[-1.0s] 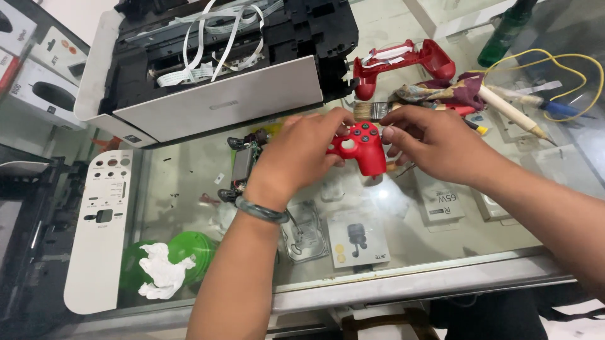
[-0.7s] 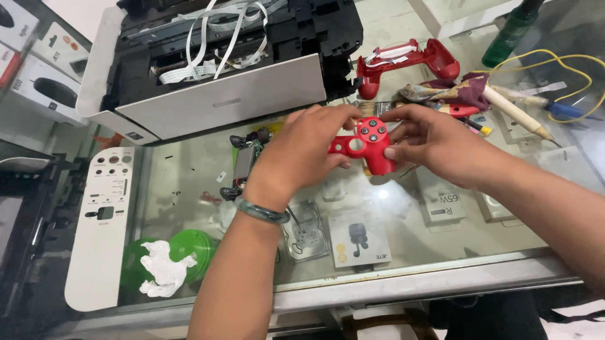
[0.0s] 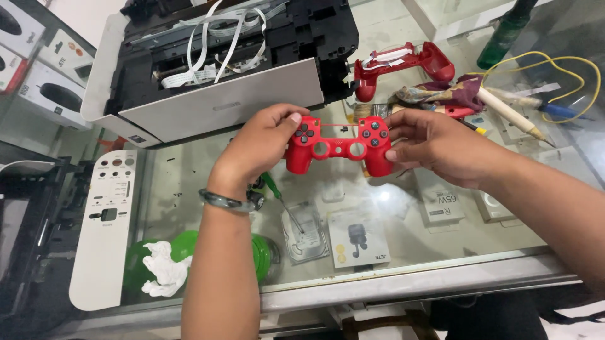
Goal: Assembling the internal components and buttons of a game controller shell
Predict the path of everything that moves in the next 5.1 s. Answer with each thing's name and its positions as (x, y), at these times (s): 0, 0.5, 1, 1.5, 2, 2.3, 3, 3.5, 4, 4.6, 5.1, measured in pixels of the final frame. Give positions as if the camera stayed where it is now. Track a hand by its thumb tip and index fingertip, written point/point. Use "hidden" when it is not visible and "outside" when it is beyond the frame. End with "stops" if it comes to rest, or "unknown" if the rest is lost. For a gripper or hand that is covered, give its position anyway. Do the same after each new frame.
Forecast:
red controller front shell: (338, 148) (342, 149) (347, 135) (340, 164) (356, 177) (353, 173) (353, 172) (356, 174) (358, 174) (358, 177) (360, 179)
black controller touchpad: hidden hidden hidden (414, 127) (410, 105) (394, 133) (384, 138) (376, 152) stops
left hand: (296, 118)/(307, 113) (300, 113)/(310, 110) (298, 100)/(313, 116) (318, 107)/(321, 131) (343, 114)/(352, 128) (340, 109)/(348, 127) (340, 109)/(348, 124) (344, 108)/(349, 127) (347, 108)/(345, 131) (346, 111)/(345, 136) (351, 114)/(346, 140)
right hand: (385, 158)/(374, 131) (394, 154)/(382, 128) (411, 109)/(394, 94) (415, 143)/(415, 112) (412, 127)/(406, 92) (403, 144)/(402, 110) (395, 152)/(386, 116) (390, 155)/(377, 139) (392, 147)/(370, 139) (384, 158)/(367, 142) (379, 167)/(364, 168)

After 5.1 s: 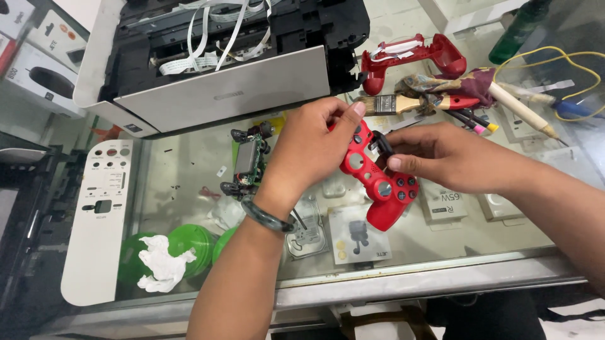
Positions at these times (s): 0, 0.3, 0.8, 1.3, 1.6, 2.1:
left hand: (362, 105)/(355, 133) (363, 106)/(354, 134) (364, 104)/(360, 126) (367, 106)/(364, 124) (362, 104)/(363, 120) (359, 101)/(357, 120)
right hand: (389, 163)/(372, 163) (388, 183)/(381, 151) (389, 157)/(392, 164) (396, 152)/(396, 156) (396, 153)/(401, 159) (394, 148)/(389, 155)

